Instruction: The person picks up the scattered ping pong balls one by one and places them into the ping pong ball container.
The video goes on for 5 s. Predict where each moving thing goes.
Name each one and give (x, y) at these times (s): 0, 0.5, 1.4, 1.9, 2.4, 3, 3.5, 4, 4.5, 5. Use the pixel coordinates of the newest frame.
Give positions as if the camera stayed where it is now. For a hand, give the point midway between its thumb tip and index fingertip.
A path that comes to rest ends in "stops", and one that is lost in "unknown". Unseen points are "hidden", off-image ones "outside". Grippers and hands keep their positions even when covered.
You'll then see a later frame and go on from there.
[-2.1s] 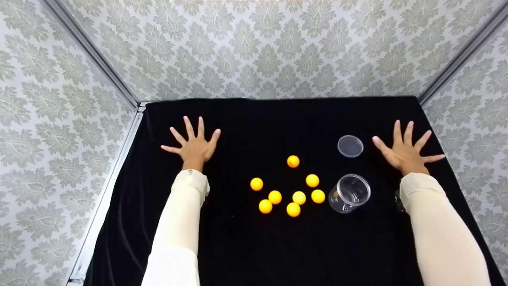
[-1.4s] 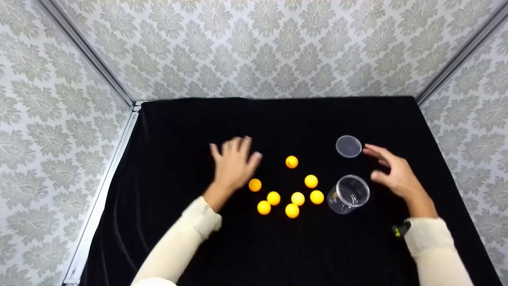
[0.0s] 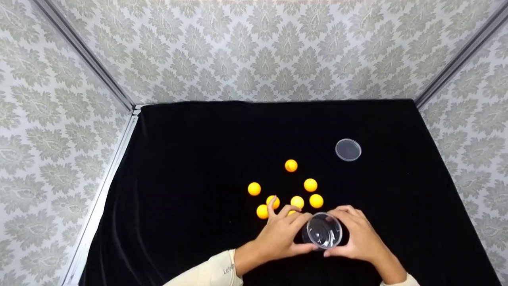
orange ping pong ball: (263, 211) (263, 211) (263, 211) (265, 211) (281, 214) (305, 219) (322, 230) (323, 231) (318, 241) (318, 241)
left hand: (310, 229) (296, 220) (258, 210) (260, 209) (274, 213) (298, 217) (314, 227) (315, 228) (315, 228) (305, 218)

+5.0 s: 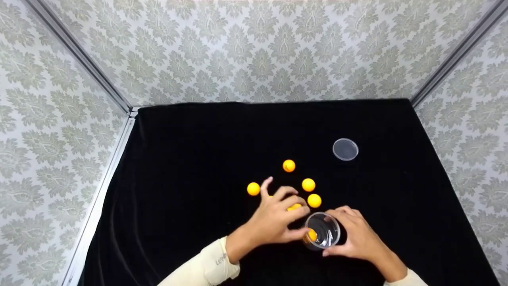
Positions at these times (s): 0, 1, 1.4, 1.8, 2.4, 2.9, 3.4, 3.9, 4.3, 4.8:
orange ping pong ball: (253, 189) (253, 189) (253, 189) (253, 189) (253, 189) (256, 190) (265, 193) (281, 200) (290, 204) (309, 217)
left hand: (303, 218) (254, 182) (249, 183) (250, 186) (249, 186) (251, 188) (261, 190) (276, 199) (286, 203) (304, 215)

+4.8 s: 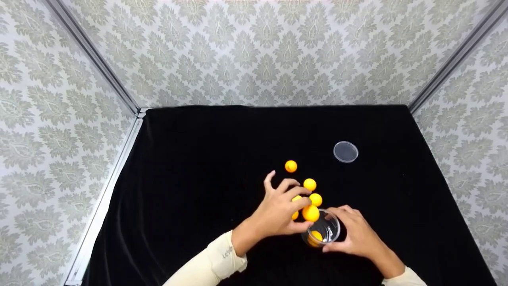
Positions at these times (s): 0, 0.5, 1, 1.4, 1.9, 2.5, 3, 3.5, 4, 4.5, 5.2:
orange ping pong ball: (310, 213) (320, 221) (321, 221) (316, 224) stops
orange ping pong ball: (273, 201) (273, 201) (273, 201) (273, 201) (273, 201) (273, 201) (273, 201) (273, 202) (273, 199) (288, 198) (314, 218)
left hand: (306, 210) (316, 219) (316, 218) (314, 216) (300, 201) (277, 192) (271, 195) (269, 199) (270, 197) (284, 198) (309, 217)

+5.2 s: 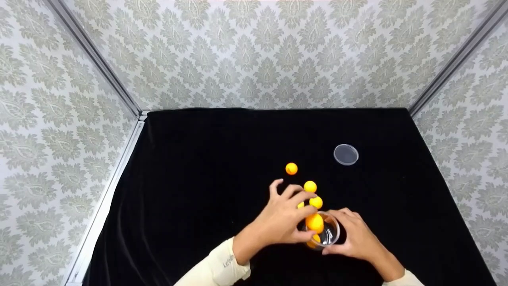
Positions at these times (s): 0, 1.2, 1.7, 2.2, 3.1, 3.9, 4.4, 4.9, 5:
orange ping pong ball: (314, 221) (326, 229) (319, 230) (312, 232) stops
orange ping pong ball: (292, 215) (292, 215) (292, 215) (292, 215) (292, 215) (292, 216) (291, 212) (298, 205) (300, 205)
left hand: (310, 219) (323, 225) (315, 221) (301, 207) (287, 210) (287, 214) (286, 209) (293, 203) (295, 203)

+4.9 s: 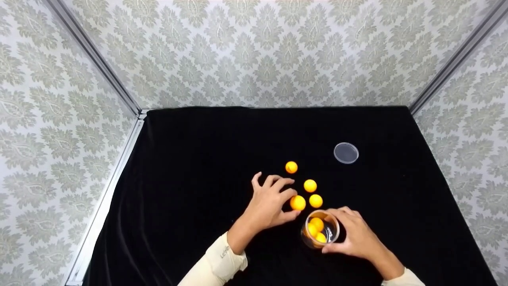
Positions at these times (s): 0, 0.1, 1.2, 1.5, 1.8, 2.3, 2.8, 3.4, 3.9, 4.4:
orange ping pong ball: (298, 203) (300, 203) (330, 227) (328, 227) (325, 230) stops
left hand: (293, 202) (294, 202) (324, 223) (324, 222) (321, 220) (314, 212) (306, 198) (302, 193) (295, 198) (294, 201)

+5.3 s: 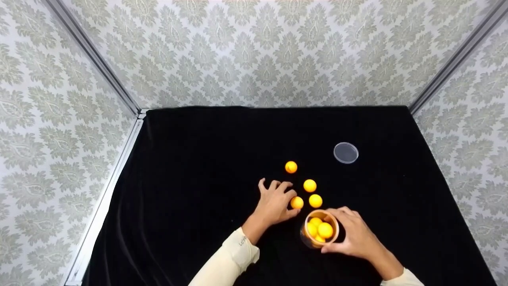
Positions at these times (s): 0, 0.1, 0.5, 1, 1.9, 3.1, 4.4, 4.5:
orange ping pong ball: (297, 203) (297, 203) (297, 200) (300, 196) (320, 214) (317, 220) stops
left hand: (293, 201) (292, 200) (292, 198) (296, 195) (314, 212) (316, 212) (306, 192) (306, 193)

